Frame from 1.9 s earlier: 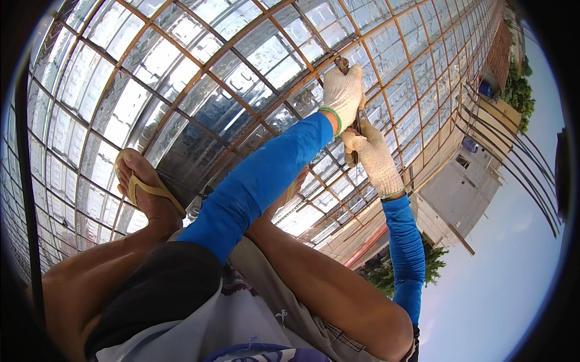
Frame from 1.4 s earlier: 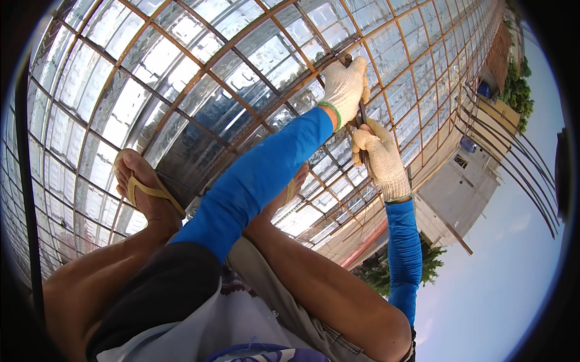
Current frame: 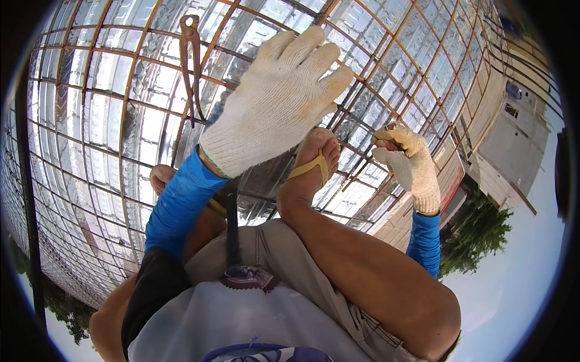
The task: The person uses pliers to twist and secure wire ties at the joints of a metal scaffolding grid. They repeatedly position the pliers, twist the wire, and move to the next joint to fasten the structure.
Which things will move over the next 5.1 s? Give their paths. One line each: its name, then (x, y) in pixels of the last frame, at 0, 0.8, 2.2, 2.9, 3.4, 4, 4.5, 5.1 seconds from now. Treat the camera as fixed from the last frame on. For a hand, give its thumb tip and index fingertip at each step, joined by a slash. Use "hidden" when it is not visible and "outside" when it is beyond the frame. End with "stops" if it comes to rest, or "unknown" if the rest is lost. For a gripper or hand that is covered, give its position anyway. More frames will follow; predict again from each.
thin dark tie wire: (372, 132) (419, 138) (370, 125) (360, 81) (361, 71) (385, 94) (387, 99) (371, 138)
left hand: (327, 100)/(348, 73) (408, 174)/(407, 169) (340, 111)/(342, 118) (265, 81)/(258, 75) (282, 94)/(278, 80) (360, 120)/(359, 101) (341, 114)/(341, 104) (309, 119)/(313, 111)
right hand: (378, 152)/(376, 140) (432, 87)/(430, 66) (386, 129)/(381, 116) (370, 85)/(362, 73) (374, 73)/(367, 61) (403, 102)/(398, 91) (410, 106)/(404, 100) (390, 158)/(384, 142)

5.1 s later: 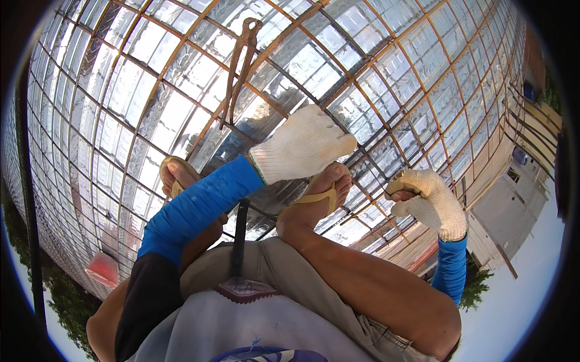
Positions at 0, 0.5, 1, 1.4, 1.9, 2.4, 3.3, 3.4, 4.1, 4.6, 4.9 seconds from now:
thin dark tie wire: (383, 184) (383, 187) (393, 190) (390, 177) (385, 189) (371, 183) (370, 181) (360, 184) (335, 199) (327, 201) (337, 194)
left hand: (333, 152)/(338, 147) (334, 166)/(335, 163) (355, 194)/(363, 176) (352, 187)/(350, 176) (344, 183)/(346, 177) (337, 176)/(342, 168) (306, 167)/(314, 163) (305, 168)/(315, 165) (315, 189)/(338, 182) (293, 188)/(314, 183) (299, 186)/(312, 181)
right hand: (396, 205)/(393, 190) (402, 204)/(403, 194) (406, 209)/(405, 198) (401, 194)/(404, 183) (394, 221)/(392, 206) (386, 209)/(386, 196) (376, 201)/(376, 194) (368, 203)/(369, 192) (347, 218)/(342, 212) (345, 219)/(340, 215) (349, 208)/(351, 199)

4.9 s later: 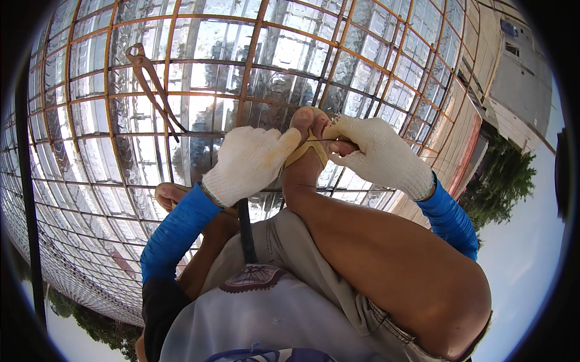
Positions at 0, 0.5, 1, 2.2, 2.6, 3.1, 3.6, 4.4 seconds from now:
thin dark tie wire: (316, 140) (331, 87) (319, 46) (330, 38) (334, 36) (340, 46) (338, 58) (342, 82)
left hand: (277, 152)/(286, 140) (247, 113)/(247, 103) (232, 78)/(222, 70) (237, 80)/(227, 71) (238, 76)/(225, 67) (293, 84)/(295, 72) (270, 92)/(273, 74) (299, 110)/(298, 94)
right hand: (334, 150)/(333, 139) (358, 99)/(347, 82) (342, 50)/(331, 38) (349, 38)/(340, 29) (352, 37)/(344, 26) (366, 49)/(362, 36) (361, 65)/(353, 56) (371, 78)/(361, 71)

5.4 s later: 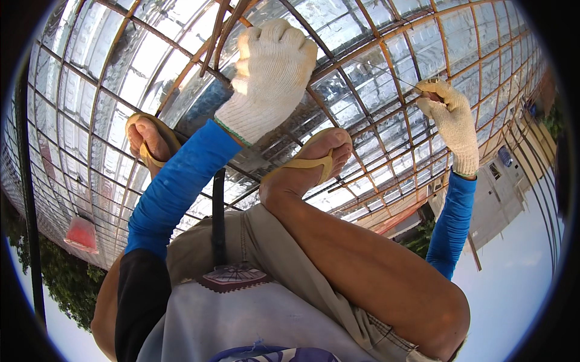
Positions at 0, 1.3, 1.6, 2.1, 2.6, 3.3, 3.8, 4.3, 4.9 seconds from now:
thin dark tie wire: (404, 81) (369, 60) (361, 60) (360, 61) (348, 61) (337, 63) (333, 62) (332, 57) (328, 62)
left hand: (303, 62)/(305, 50) (311, 56)/(308, 42) (311, 55)/(305, 43) (311, 54)/(307, 43) (309, 54)/(306, 43) (309, 52)/(301, 44) (297, 49)/(291, 43) (310, 43)/(311, 34) (324, 60)/(317, 55)
right hand: (422, 104)/(418, 89) (382, 70)/(379, 61) (377, 79)/(372, 65) (379, 76)/(376, 63) (358, 70)/(357, 60) (348, 73)/(353, 60) (345, 68)/(351, 66) (340, 67)/(345, 61) (329, 69)/(337, 56)

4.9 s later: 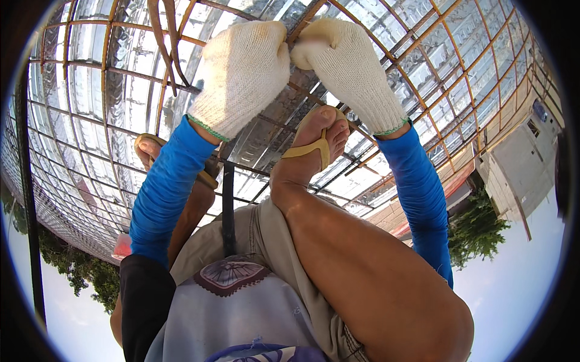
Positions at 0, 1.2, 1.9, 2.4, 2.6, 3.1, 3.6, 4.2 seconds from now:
thin dark tie wire: (291, 43) (299, 47) (302, 52) (306, 57) (313, 52) (308, 60) (312, 57) (313, 29)
left hand: (282, 44)/(277, 41) (285, 52)/(285, 39) (291, 49)/(290, 41) (295, 45)/(296, 38) (299, 42)/(299, 35) (297, 57)/(297, 41) (306, 55)/(304, 41) (312, 44)/(306, 38)
right hand: (292, 51)/(303, 34) (309, 57)/(311, 52) (305, 70)/(302, 61) (306, 85)/(309, 64) (322, 82)/(323, 60) (310, 79)/(314, 72) (307, 81)/(314, 73) (326, 30)/(330, 18)

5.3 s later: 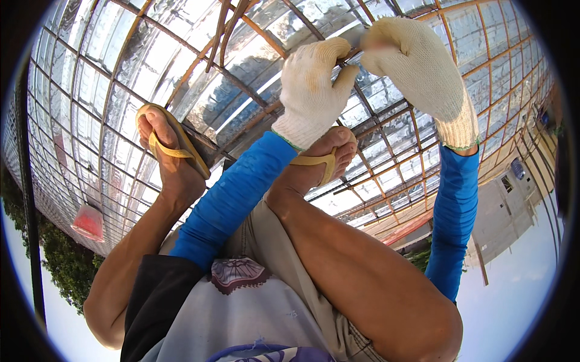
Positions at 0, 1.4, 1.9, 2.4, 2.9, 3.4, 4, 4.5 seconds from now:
rusty metal pincer pliers: (229, 16) (229, 16) (229, 16) (229, 16) (229, 16) (243, 7) (409, 125) (381, 114)
thin dark tie wire: (353, 54) (351, 42) (379, 62) hidden hidden hidden (370, 77) (348, 66)
left hand: (353, 70)/(346, 47) (344, 51)/(343, 44) (364, 54)/(364, 52) (360, 61)/(384, 52) outside outside (399, 125)/(397, 134) (371, 108)/(390, 116)
right hand: (368, 54)/(375, 49) (333, 75)/(344, 71) (324, 68)/(341, 65) (340, 63)/(339, 66) (292, 45)/(298, 63) (251, 27)/(271, 11) (427, 171)/(438, 156) (394, 126)/(402, 118)

